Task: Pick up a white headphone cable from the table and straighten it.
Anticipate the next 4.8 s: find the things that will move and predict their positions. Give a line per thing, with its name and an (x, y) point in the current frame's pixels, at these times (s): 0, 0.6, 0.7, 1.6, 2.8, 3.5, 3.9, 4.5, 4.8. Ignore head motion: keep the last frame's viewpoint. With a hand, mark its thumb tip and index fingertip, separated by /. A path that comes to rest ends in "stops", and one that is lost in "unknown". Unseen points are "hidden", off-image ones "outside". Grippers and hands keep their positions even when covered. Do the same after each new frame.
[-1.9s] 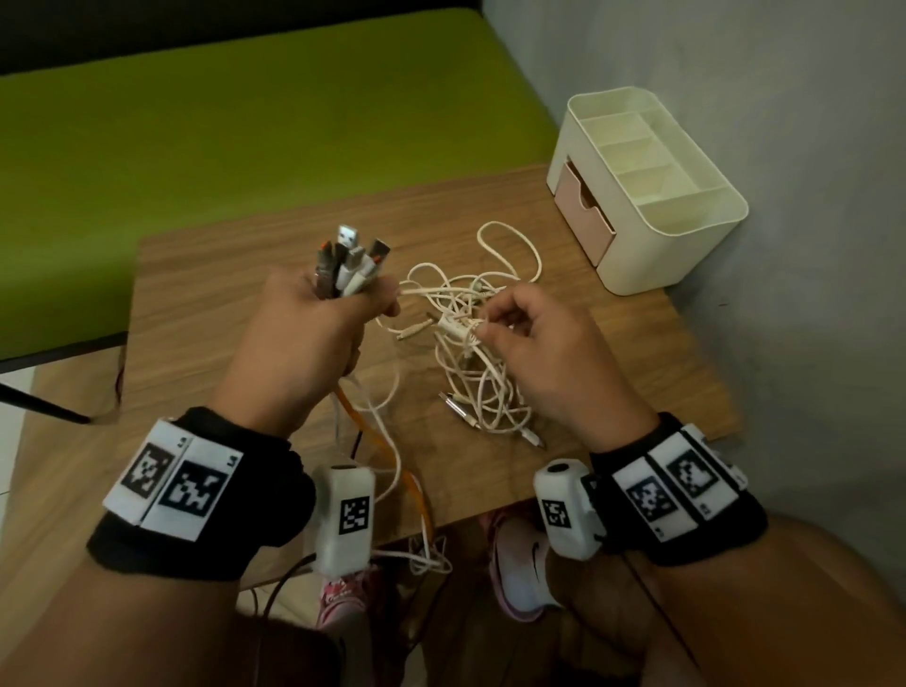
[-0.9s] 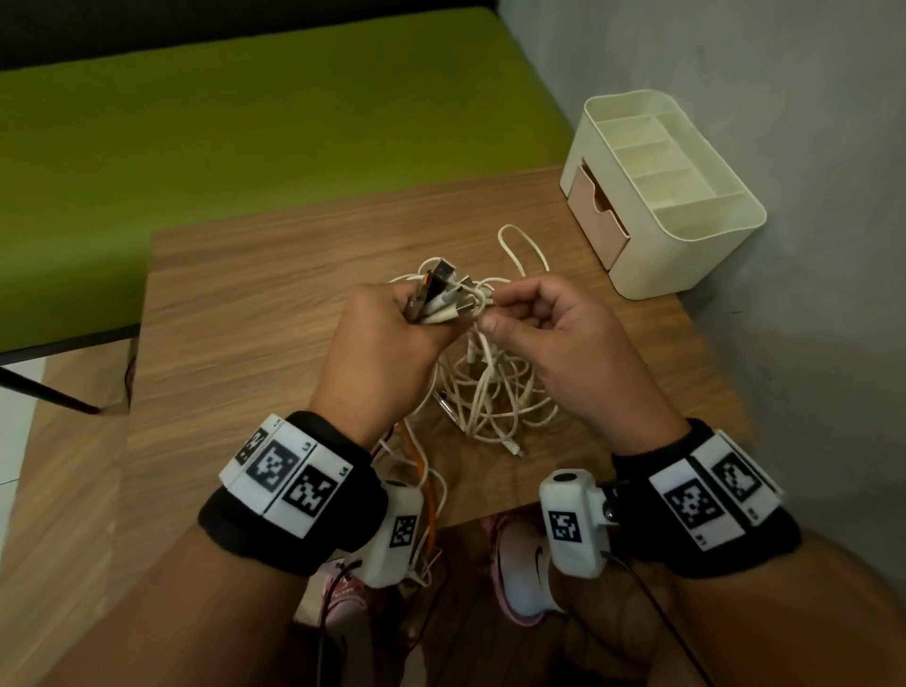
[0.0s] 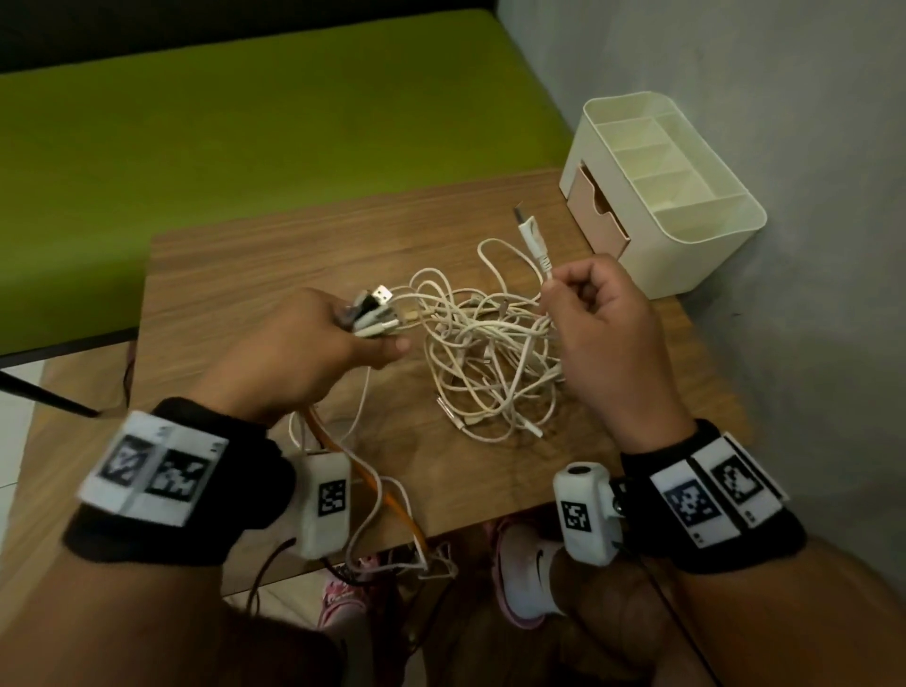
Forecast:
bundle of USB cables: (369, 314) (423, 259) (431, 262) (306, 224) (242, 220) (395, 284) (429, 294) (290, 248) (341, 273)
tangled white headphone cables: (486, 351) (477, 364) (478, 364) (466, 349) (470, 334) (473, 346) (473, 353) (457, 317) (457, 321)
left hand: (428, 350)/(368, 362) (480, 285)/(470, 284) (482, 280)/(477, 289) (332, 213)/(373, 254) (262, 183)/(303, 264) (439, 305)/(429, 318) (473, 323)/(459, 333) (354, 267)/(336, 292) (398, 295)/(378, 309)
right hand: (549, 279)/(543, 283) (486, 305)/(480, 300) (482, 310)/(476, 307) (499, 353)/(485, 269) (482, 363)/(484, 327) (473, 321)/(464, 329) (471, 330)/(463, 328) (471, 332)/(456, 304) (474, 321)/(462, 288)

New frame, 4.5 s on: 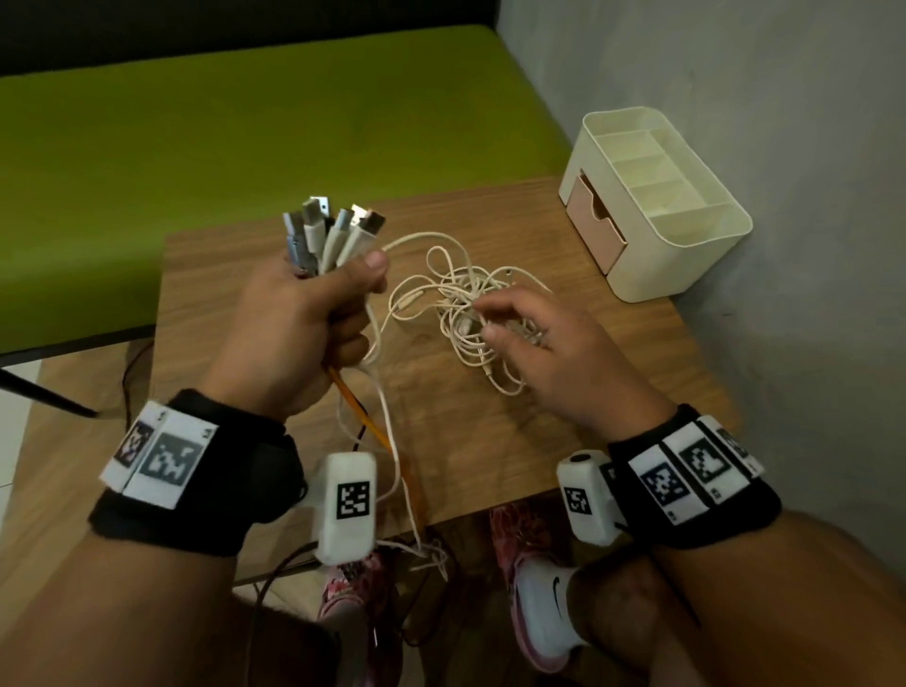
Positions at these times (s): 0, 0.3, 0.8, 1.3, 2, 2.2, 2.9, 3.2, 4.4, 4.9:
bundle of USB cables: (327, 244) (370, 268) (483, 328) (447, 322) (380, 305) (437, 304) (341, 250) (388, 278) (366, 294) (443, 299)
tangled white headphone cables: (471, 312) (471, 315) (483, 319) (477, 330) (461, 325) (464, 335) (447, 329) (446, 340) (467, 330) (464, 348)
left hand: (383, 262)/(367, 285) (422, 288)/(403, 302) (467, 336)/(482, 321) (452, 334)/(435, 351) (362, 317)/(371, 330) (433, 313)/(441, 329) (379, 259)/(386, 291) (429, 289)/(425, 318) (374, 301)/(376, 327) (425, 314)/(437, 319)
right hand: (485, 325)/(471, 300) (487, 316)/(476, 285) (477, 330)/(473, 341) (482, 320)/(467, 314) (489, 295)/(481, 284) (475, 314)/(463, 303) (484, 333)/(497, 313) (480, 295)/(470, 276) (506, 284)/(501, 287) (478, 310)/(472, 304)

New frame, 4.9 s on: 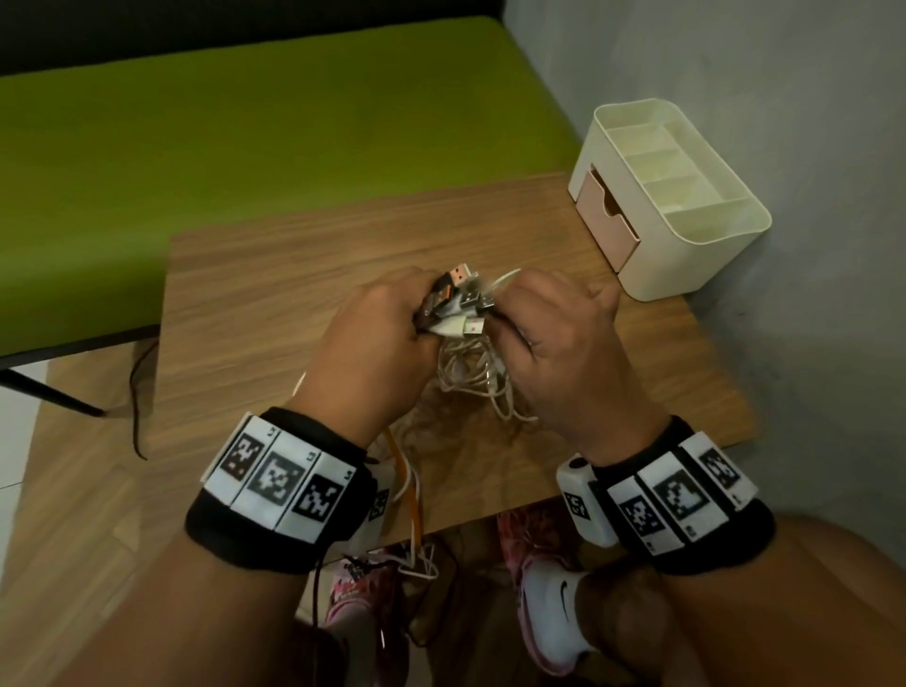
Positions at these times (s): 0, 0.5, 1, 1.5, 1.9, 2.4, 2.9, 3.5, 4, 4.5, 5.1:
bundle of USB cables: (453, 305) (320, 230) (395, 253) (376, 248) (264, 208) (324, 278) (422, 244) (483, 291) (389, 245) (364, 244) (390, 252)
tangled white headphone cables: (474, 354) (463, 315) (459, 360) (470, 357) (478, 371) (507, 294) (498, 339) (493, 360) (477, 347) (459, 307) (477, 339)
left hand: (433, 319)/(447, 325) (366, 228)/(384, 268) (441, 264)/(451, 302) (424, 258)/(434, 297) (330, 211)/(329, 249) (344, 284)/(354, 313) (386, 243)/(417, 160) (479, 309)/(481, 328) (437, 257)/(433, 301) (412, 258)/(405, 292) (440, 268)/(431, 305)
right hand: (488, 315)/(483, 309) (526, 329)/(508, 314) (478, 326)/(476, 315) (507, 310)/(502, 284) (486, 317)/(479, 315) (526, 265)/(534, 263) (537, 333)/(535, 335) (506, 311)/(516, 310) (523, 296)/(509, 302) (553, 242)/(562, 250) (509, 295)/(498, 291)

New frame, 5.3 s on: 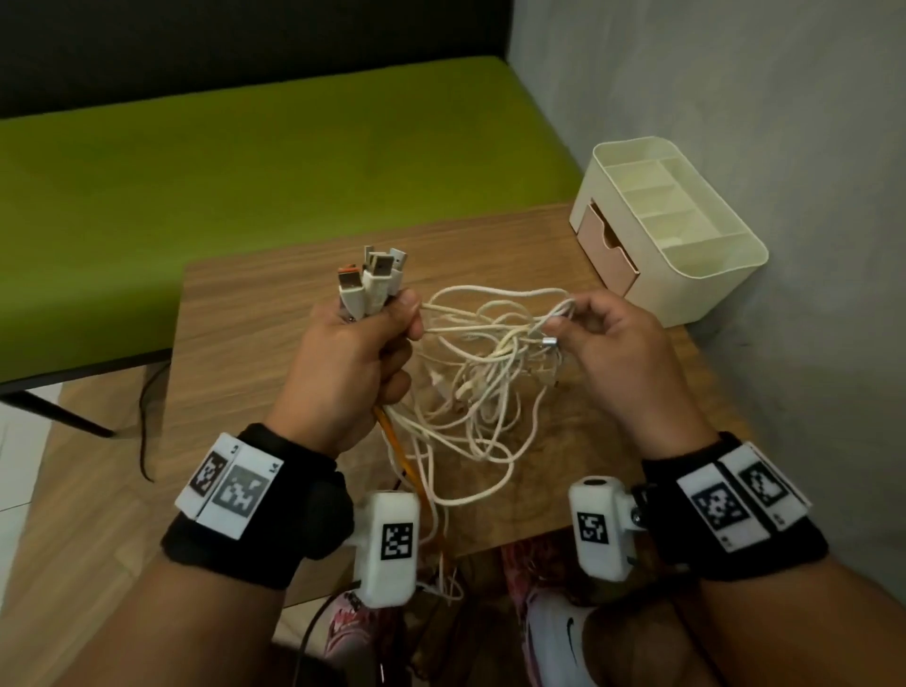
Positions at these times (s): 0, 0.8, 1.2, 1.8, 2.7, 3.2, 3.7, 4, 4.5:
bundle of USB cables: (369, 286) (429, 308) (249, 253) (348, 287) (421, 301) (309, 272) (354, 285) (468, 336) (414, 292)
tangled white headphone cables: (484, 368) (471, 403) (395, 351) (458, 441) (497, 418) (454, 375) (467, 394) (463, 428) (479, 401)
left hand: (413, 298)/(410, 333) (471, 329)/(463, 361) (315, 256)/(308, 306) (412, 305)/(389, 339) (460, 326)/(443, 358) (369, 282)/(362, 327) (378, 286)/(396, 293) (457, 357)/(455, 380) (456, 311)/(443, 346)
right hand: (545, 315)/(547, 323) (460, 384)/(466, 335) (519, 395)/(536, 325) (456, 406)/(449, 396) (483, 345)/(484, 339) (492, 354)/(494, 344) (481, 352)/(469, 337) (473, 361)/(462, 346) (469, 363)/(474, 357)

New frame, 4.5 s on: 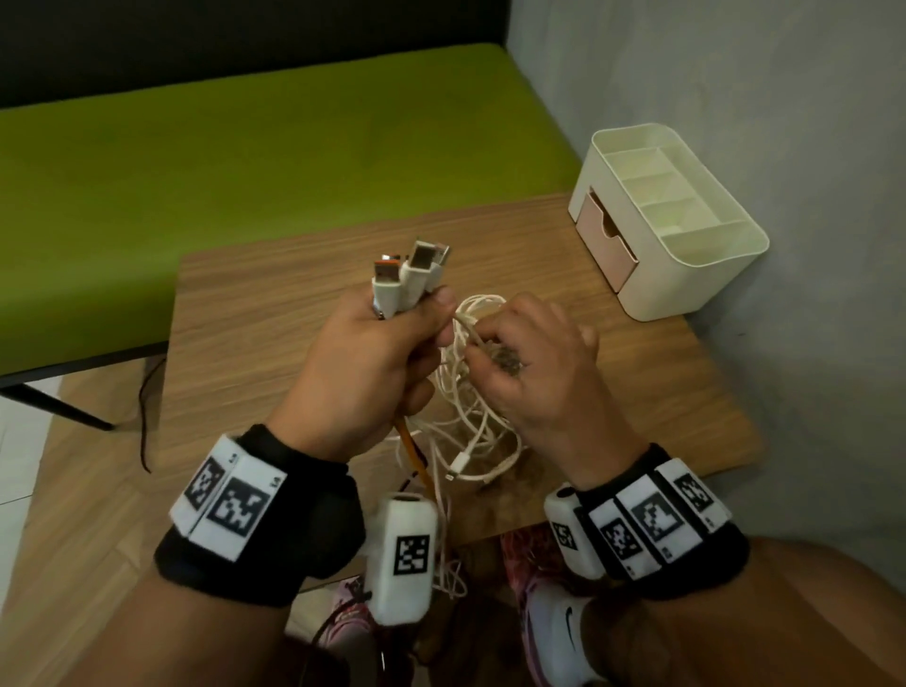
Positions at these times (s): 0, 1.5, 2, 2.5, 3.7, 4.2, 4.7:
bundle of USB cables: (408, 279) (284, 260) (304, 267) (360, 281) (413, 284) (253, 240) (396, 292)
tangled white headphone cables: (474, 390) (455, 332) (439, 330) (439, 337) (466, 333) (460, 360) (429, 385)
left hand: (450, 298)/(437, 333) (317, 248)/(345, 289) (341, 262)/(367, 304) (386, 282)/(403, 321) (457, 300)/(440, 327) (268, 212)/(320, 270) (451, 315)/(416, 355)
right hand: (465, 351)/(470, 345) (499, 337)/(493, 292) (513, 329)/(529, 295) (519, 300)/(517, 295) (442, 381)/(440, 348) (458, 340)/(462, 362) (436, 328)/(457, 309)

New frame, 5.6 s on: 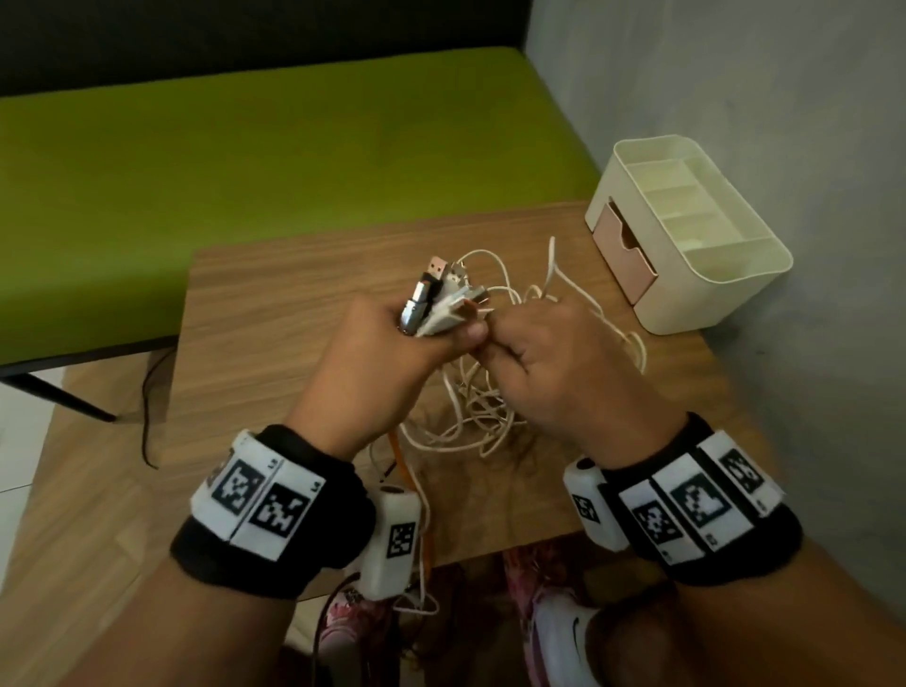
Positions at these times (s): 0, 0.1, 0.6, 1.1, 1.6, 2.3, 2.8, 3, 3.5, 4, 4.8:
bundle of USB cables: (442, 302) (434, 310) (303, 263) (449, 312) (201, 221) (444, 303) (238, 231) (311, 260) (473, 327) (430, 288) (340, 248)
tangled white headphone cables: (484, 375) (480, 376) (501, 350) (477, 378) (480, 353) (482, 391) (483, 363) (480, 351) (481, 394) (470, 368) (476, 330)
left hand: (477, 329)/(475, 326) (467, 334)/(460, 346) (353, 278)/(352, 303) (475, 328)/(472, 333) (289, 218)/(276, 259) (471, 319)/(463, 342) (309, 222)/(305, 278) (353, 264)/(349, 297) (464, 345)/(469, 345) (451, 305)/(447, 332) (384, 266)/(381, 305)
right hand: (476, 337)/(489, 356) (476, 335)/(492, 353) (515, 306)/(511, 318) (483, 325)/(481, 335) (486, 303)/(492, 335) (477, 318)/(481, 323) (480, 331)/(490, 325) (499, 319)/(494, 314) (476, 351)/(460, 326) (466, 341)/(479, 284) (543, 286)/(541, 293)

